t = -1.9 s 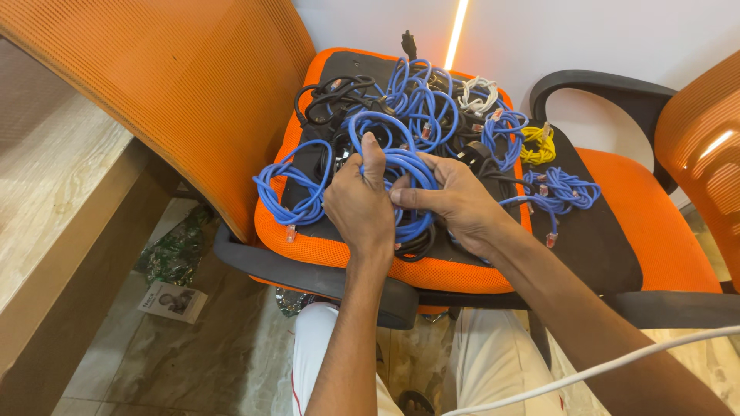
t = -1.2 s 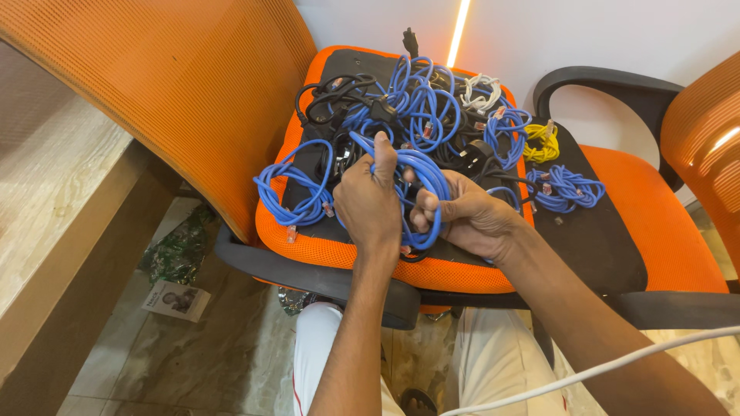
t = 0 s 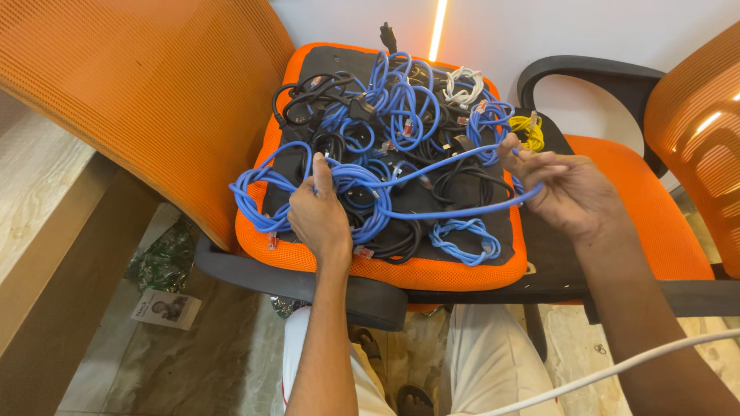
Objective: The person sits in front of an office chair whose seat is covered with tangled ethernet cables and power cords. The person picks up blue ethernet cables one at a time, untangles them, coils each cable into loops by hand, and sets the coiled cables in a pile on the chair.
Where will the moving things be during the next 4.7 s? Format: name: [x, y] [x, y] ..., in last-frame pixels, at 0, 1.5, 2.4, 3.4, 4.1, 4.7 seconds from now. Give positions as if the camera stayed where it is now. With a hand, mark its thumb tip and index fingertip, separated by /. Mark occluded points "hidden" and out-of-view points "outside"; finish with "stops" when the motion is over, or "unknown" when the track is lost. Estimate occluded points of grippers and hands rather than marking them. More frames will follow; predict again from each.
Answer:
long blue ethernet cable: [363, 199] [387, 202] [376, 202] [383, 205] [422, 208] [432, 218]
left hand: [319, 153]/[333, 189] [350, 161]/[355, 164] [331, 158]/[343, 162] [342, 162]/[354, 165] [381, 176]/[398, 186] [424, 173]/[404, 203]
right hand: [527, 144]/[505, 136] [411, 264]/[396, 231] [574, 134]/[568, 129] [439, 176]/[431, 196] [450, 135]/[441, 162] [432, 144]/[425, 148]

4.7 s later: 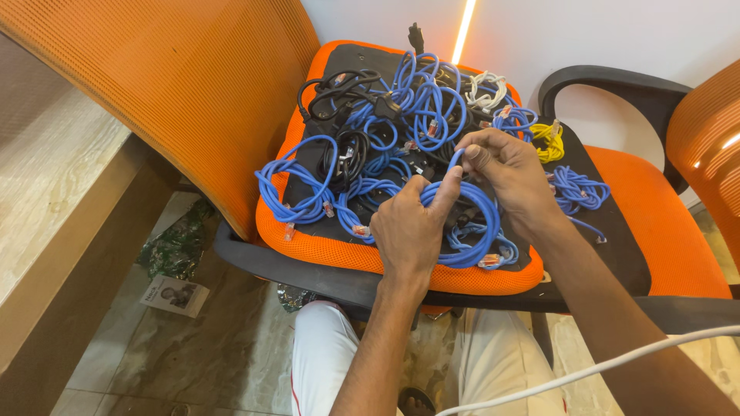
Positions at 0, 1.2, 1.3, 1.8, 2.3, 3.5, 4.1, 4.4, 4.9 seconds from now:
long blue ethernet cable: [460, 220] [444, 211] [448, 217] [427, 203] [419, 192] [431, 205] [433, 205] [411, 198] [398, 192]
left hand: [457, 174]/[432, 203] [427, 157]/[425, 191] [431, 161]/[429, 194] [396, 161]/[400, 202] [385, 152]/[387, 188] [423, 174]/[400, 187] [423, 172]/[401, 186] [393, 163]/[379, 181] [379, 161]/[376, 179]
right hand: [465, 146]/[457, 150] [450, 219]/[448, 211] [456, 221]/[457, 210] [436, 211]/[450, 188] [503, 200]/[487, 218] [539, 186]/[552, 151] [428, 258]/[428, 242] [480, 276]/[458, 276] [636, 161]/[632, 160]

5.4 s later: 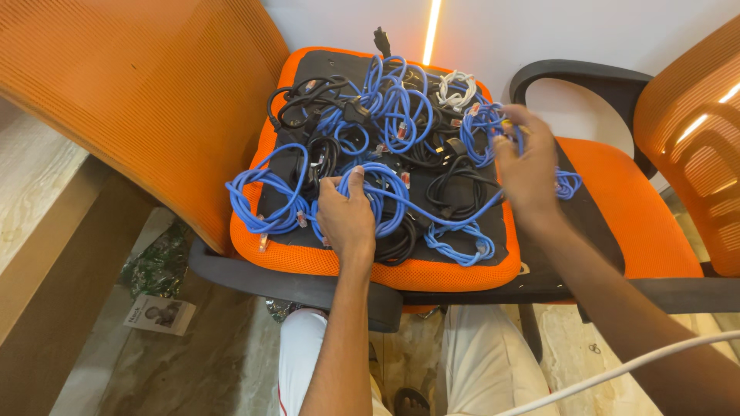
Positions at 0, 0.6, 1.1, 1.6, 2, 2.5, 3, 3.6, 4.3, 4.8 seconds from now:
long blue ethernet cable: [379, 199] [376, 201] [426, 207] [443, 217] [417, 199] [429, 177] [473, 180] [446, 185] [456, 200] [451, 199]
left hand: [356, 169]/[349, 187] [358, 169]/[352, 187] [405, 180]/[412, 193] [428, 157]/[417, 182] [403, 143]/[394, 177] [401, 124]/[397, 162] [428, 131]/[438, 167] [383, 160]/[430, 179] [441, 151]/[425, 156] [426, 168]/[413, 172]
right hand: [498, 144]/[509, 115] [426, 191]/[416, 182] [444, 136]/[432, 148] [440, 134]/[428, 144] [441, 156]/[426, 155] [444, 184]/[436, 160] [506, 188]/[473, 162] [456, 173]/[457, 135] [453, 163]/[454, 146] [461, 166]/[450, 162]

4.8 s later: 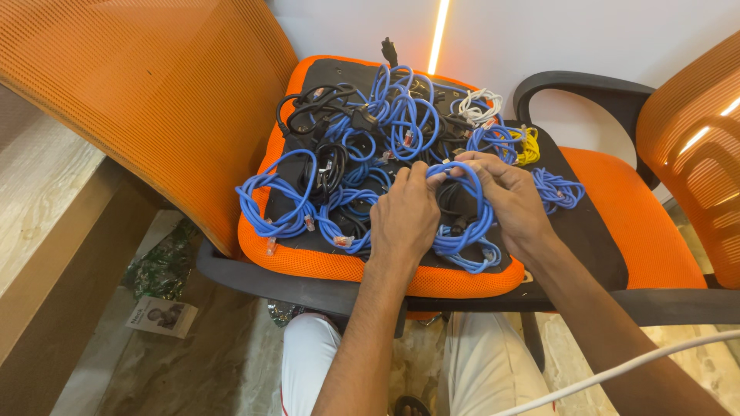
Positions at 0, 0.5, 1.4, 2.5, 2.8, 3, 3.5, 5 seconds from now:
long blue ethernet cable: [460, 206] [444, 195] [398, 210] [446, 224] [495, 240] [508, 237] [493, 234] [490, 221]
left hand: [436, 176]/[422, 179] [430, 171]/[405, 178] [384, 187]/[365, 195] [427, 195]/[409, 202] [487, 210]/[461, 214] [504, 209]/[480, 213] [495, 179]/[473, 219] [481, 163]/[464, 199]
right hand: [470, 174]/[459, 170] [489, 164]/[476, 181] [553, 142]/[513, 149] [462, 181]/[450, 180] [520, 170]/[502, 181] [519, 166]/[509, 183] [501, 159]/[494, 178] [509, 230]/[496, 214]

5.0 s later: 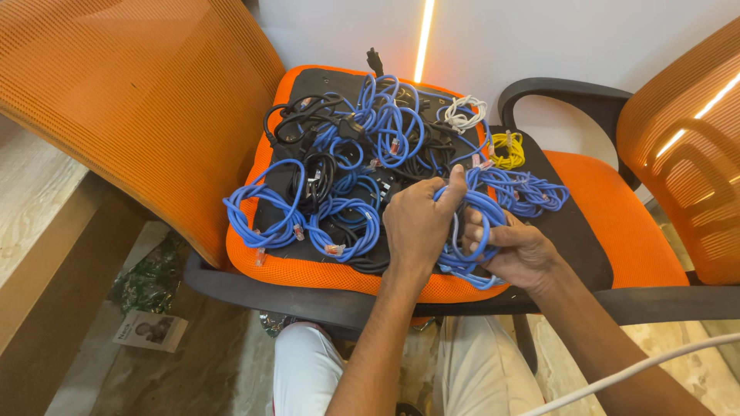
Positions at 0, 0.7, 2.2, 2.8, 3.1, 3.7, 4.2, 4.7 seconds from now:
long blue ethernet cable: [472, 225] [491, 239] [443, 211] [472, 199] [479, 184] [411, 151] [278, 157] [375, 146]
left hand: [461, 168]/[446, 204] [478, 183]/[460, 201] [425, 173]/[403, 187] [476, 193]/[441, 169] [479, 163]/[442, 150] [386, 130]/[377, 137] [250, 151]/[297, 146] [354, 120]/[328, 120]
right hand: [491, 233]/[478, 218] [517, 244]/[481, 213] [481, 217]/[463, 233] [517, 190]/[491, 160] [583, 152]/[527, 135] [436, 201]/[434, 185] [410, 242]/[412, 215] [401, 226]/[418, 187]

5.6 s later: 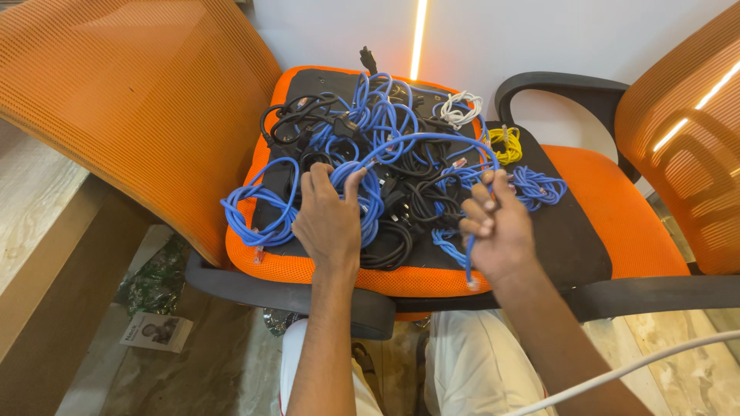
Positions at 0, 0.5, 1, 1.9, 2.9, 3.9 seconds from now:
long blue ethernet cable: [361, 199] [393, 218] [432, 227] [463, 183] [462, 208] [431, 217]
left hand: [362, 169]/[330, 173] [398, 187]/[370, 197] [422, 189]/[409, 214] [432, 146]/[426, 162] [452, 173]/[445, 146] [417, 185]/[411, 175]
right hand: [503, 168]/[489, 177] [489, 146]/[492, 113] [446, 164]/[440, 159] [461, 182]/[453, 176] [483, 199]/[457, 184] [424, 235]/[431, 218]

